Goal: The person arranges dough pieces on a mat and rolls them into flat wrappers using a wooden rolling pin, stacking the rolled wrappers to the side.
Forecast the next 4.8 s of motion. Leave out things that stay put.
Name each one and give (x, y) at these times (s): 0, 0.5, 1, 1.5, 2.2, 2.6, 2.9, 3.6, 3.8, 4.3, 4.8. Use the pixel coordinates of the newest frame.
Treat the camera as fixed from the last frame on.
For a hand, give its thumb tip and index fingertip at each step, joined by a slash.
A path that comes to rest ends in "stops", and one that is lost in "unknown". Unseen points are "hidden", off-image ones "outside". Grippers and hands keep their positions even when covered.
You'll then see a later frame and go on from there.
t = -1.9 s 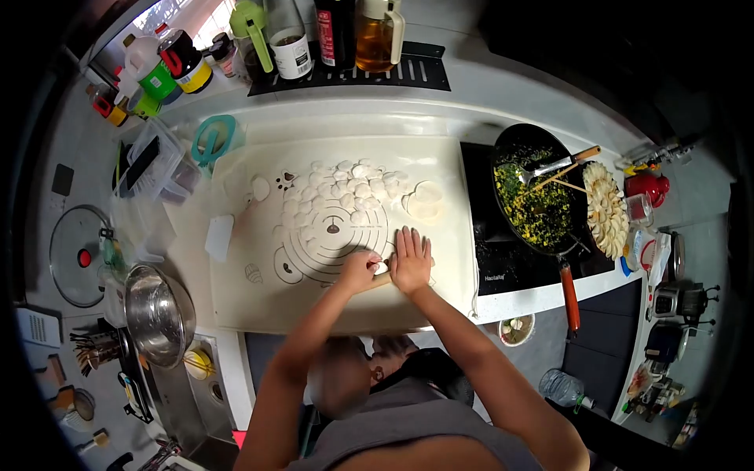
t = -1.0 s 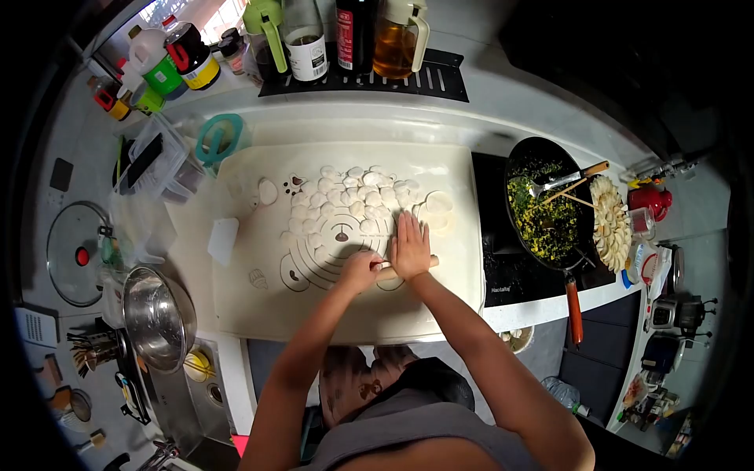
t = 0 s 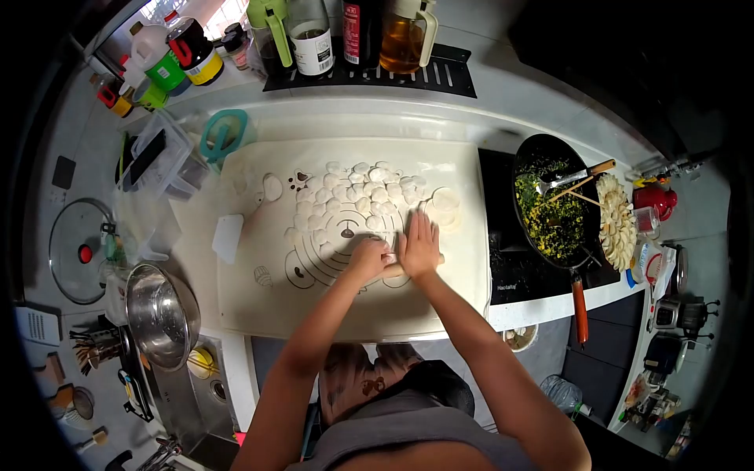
wooden rolling pin: (404, 267) (402, 255) (403, 268) (394, 291) (391, 294) (396, 259) (388, 294) (389, 298) (395, 266) (395, 306) (391, 303)
white dough round: (395, 270) (389, 263) (392, 271) (393, 269) (391, 269) (389, 260) (386, 267) (386, 269) (388, 269) (396, 270) (433, 212)
left hand: (389, 257)/(386, 253) (381, 252)/(379, 249) (381, 260)/(378, 258) (385, 261)/(382, 257) (385, 261)/(381, 258) (383, 253)/(380, 251) (377, 258)/(374, 253) (377, 261)/(372, 258) (376, 260)/(371, 257) (397, 253)/(392, 252) (371, 218)/(366, 217)
right hand: (403, 234)/(417, 213) (400, 214)/(412, 192) (404, 243)/(413, 216) (411, 275)/(420, 246) (410, 277)/(421, 248) (391, 215)/(403, 192) (409, 269)/(419, 242) (408, 272)/(418, 246) (390, 229)/(402, 204) (412, 306)/(409, 283) (415, 301)/(413, 285)

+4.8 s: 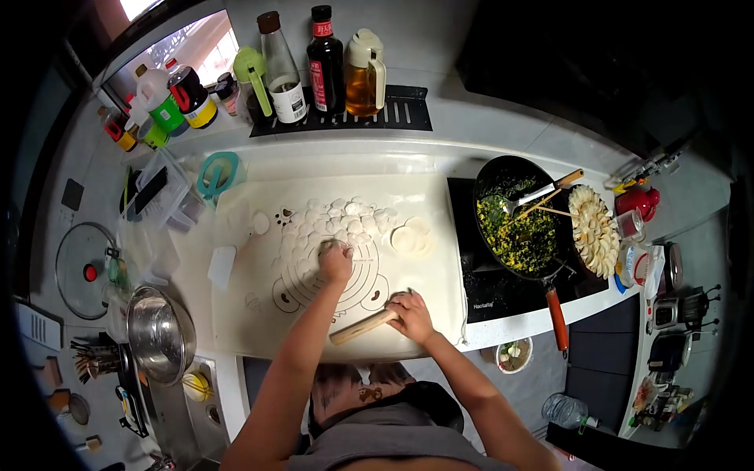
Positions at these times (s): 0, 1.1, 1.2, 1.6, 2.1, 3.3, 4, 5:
wooden rolling pin: (369, 324) (379, 294) (378, 309) (374, 285) (377, 299) (370, 314) (371, 312) (366, 284)
white dough round: (341, 245) (370, 301) (370, 297) (363, 291) (366, 296) (366, 295) (364, 292) (356, 290)
left hand: (349, 249)/(345, 248) (370, 287)/(366, 286) (369, 290)/(366, 288) (358, 282)/(358, 280) (360, 290)/(360, 288) (362, 285)/(360, 284) (359, 284)/(356, 282) (348, 282)/(348, 281)
right hand: (392, 322)/(388, 307) (376, 270)/(385, 246) (383, 294)/(391, 269) (367, 246)/(376, 224) (377, 280)/(382, 254) (383, 297)/(394, 274) (384, 299)/(395, 272) (363, 245)/(374, 224)

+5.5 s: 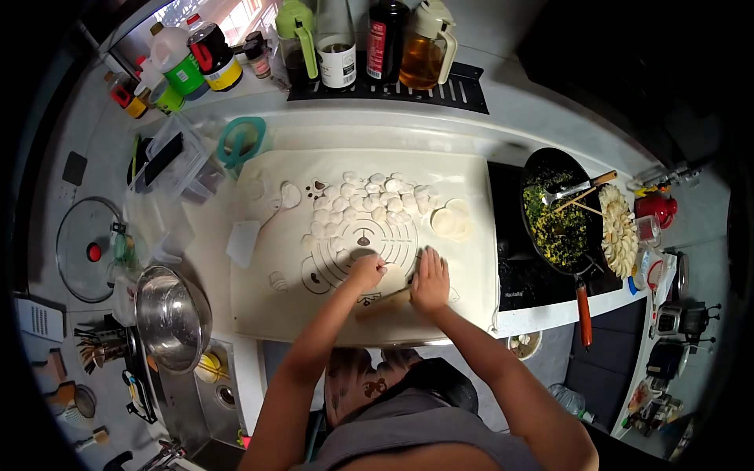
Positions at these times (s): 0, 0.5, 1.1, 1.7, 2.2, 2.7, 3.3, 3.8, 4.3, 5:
wooden rolling pin: (395, 301) (396, 297) (412, 291) (412, 296) (418, 303) (423, 274) (424, 288) (414, 302) (420, 269) (419, 267)
white dough round: (394, 277) (391, 279) (450, 234) stops
white dough round: hidden hidden hidden (375, 245) (412, 289) (409, 283) (409, 283) (412, 283) (407, 273) (405, 273)
left hand: (386, 268)/(381, 266) (386, 269)/(381, 265) (438, 204)/(440, 195) (378, 253)/(382, 239) (416, 288)/(415, 285) (409, 271)/(410, 269) (408, 279)/(409, 277) (409, 277)/(407, 275) (402, 266)/(401, 265) (397, 267)/(396, 265)
right hand: (416, 275)/(427, 251) (397, 283)/(412, 253) (431, 296)/(434, 281) (432, 298)/(435, 283) (427, 288)/(436, 262) (418, 232)/(427, 211) (424, 264)/(437, 240) (430, 282)/(442, 259) (412, 226)/(421, 205) (410, 224)/(422, 203)

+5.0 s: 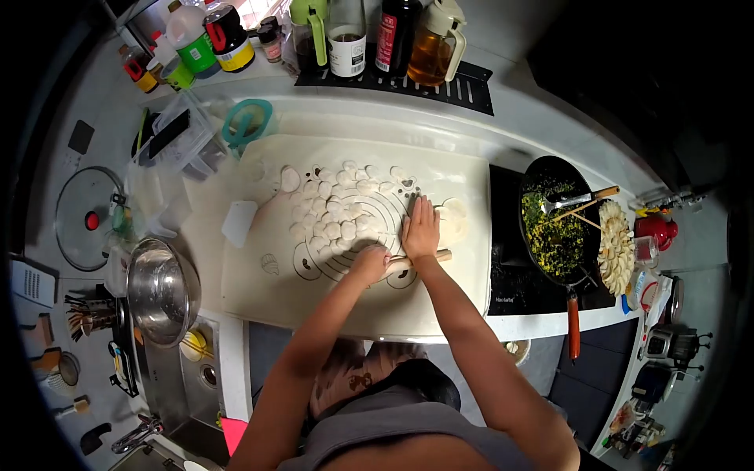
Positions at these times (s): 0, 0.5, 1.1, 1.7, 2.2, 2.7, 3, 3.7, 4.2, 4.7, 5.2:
wooden rolling pin: (411, 263) (408, 287) (402, 299) (408, 286) (409, 267) (401, 305) (399, 288) (406, 290) (412, 269) (411, 269) (402, 287)
white dough round: (397, 267) (398, 273) (402, 273) (399, 272) (394, 271) (401, 270) (429, 225) stops
white dough round: hidden hidden hidden hidden hidden hidden (371, 210) (402, 278) (400, 277) (398, 276) (400, 269)
left hand: (389, 261)/(388, 258) (391, 270)/(390, 265) (393, 266)/(390, 263) (396, 265)/(395, 261) (384, 263)/(384, 260) (398, 257)/(396, 253) (382, 215)/(385, 211) (400, 276)/(398, 272) (402, 260)/(401, 258) (392, 261)/(392, 259) (394, 263)/(392, 262)
right hand: (406, 219)/(419, 199) (416, 264)/(430, 238) (419, 278)/(433, 256) (415, 256)/(431, 236) (407, 223)/(420, 203) (416, 305)/(419, 279) (415, 294)/(417, 279) (415, 280)/(426, 256) (413, 232)/(427, 213) (411, 238)/(422, 215) (417, 270)/(429, 247)

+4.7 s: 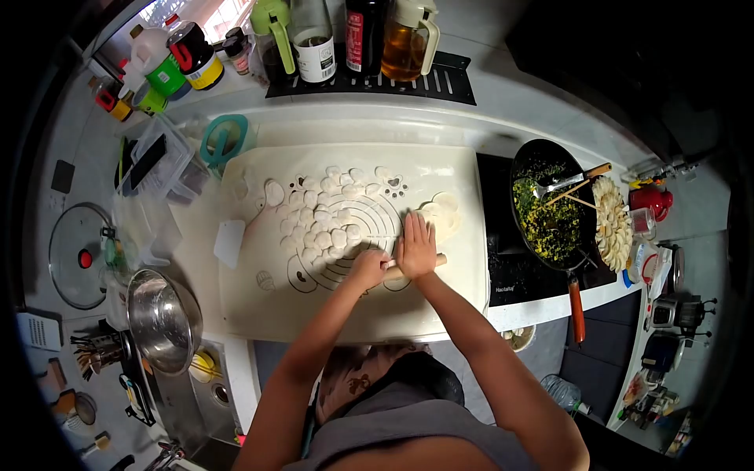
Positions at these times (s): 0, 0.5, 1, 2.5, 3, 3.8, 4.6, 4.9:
wooden rolling pin: (406, 270) (400, 288) (406, 269) (404, 270) (400, 263) (396, 262) (396, 265) (397, 309)
right hand: (403, 239)/(412, 214) (413, 270)/(422, 246) (405, 233)/(418, 212) (402, 241)/(416, 220) (395, 226)/(404, 202) (390, 217)/(400, 195) (384, 222)/(398, 200) (408, 308)/(408, 276)

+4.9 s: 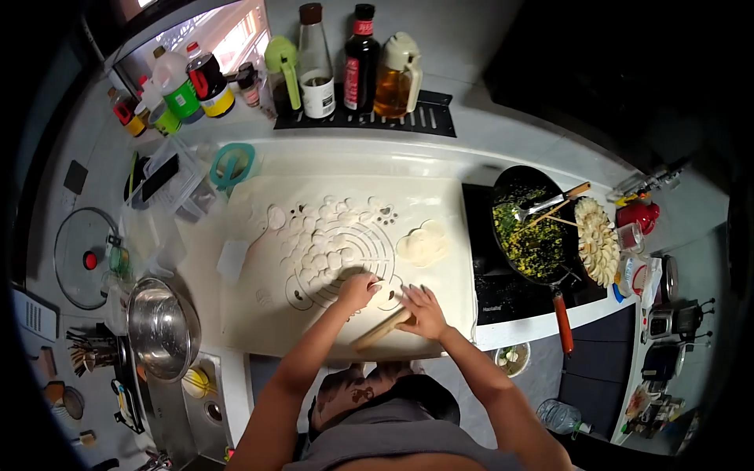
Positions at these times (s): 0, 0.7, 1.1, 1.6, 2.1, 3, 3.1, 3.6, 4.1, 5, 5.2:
wooden rolling pin: (388, 326) (382, 316) (388, 319) (391, 319) (396, 308) (394, 293) (394, 289) (393, 302) (387, 317) (387, 308) (389, 290)
white dough round: (384, 296) (402, 237) stops
white dough round: hidden (346, 258) (384, 294) (385, 300) (386, 302) (386, 300) (385, 296) stops
left hand: (380, 286)/(376, 283) (359, 267)/(357, 257) (386, 296)/(385, 286) (365, 271)/(365, 267) (386, 300)/(387, 296) (380, 291)/(378, 289) (381, 285)/(378, 284) (377, 292)/(376, 289) (379, 293)/(376, 289) (374, 291)/(373, 288) (372, 284)/(371, 282)
right hand: (397, 325)/(397, 295) (402, 318)/(402, 303) (404, 321)/(404, 307) (411, 323)/(412, 308) (400, 289)/(405, 264) (393, 256)/(402, 236) (392, 249)/(402, 230) (395, 280)/(402, 255) (402, 301)/(411, 276) (395, 288)/(399, 261) (390, 253)/(399, 231)

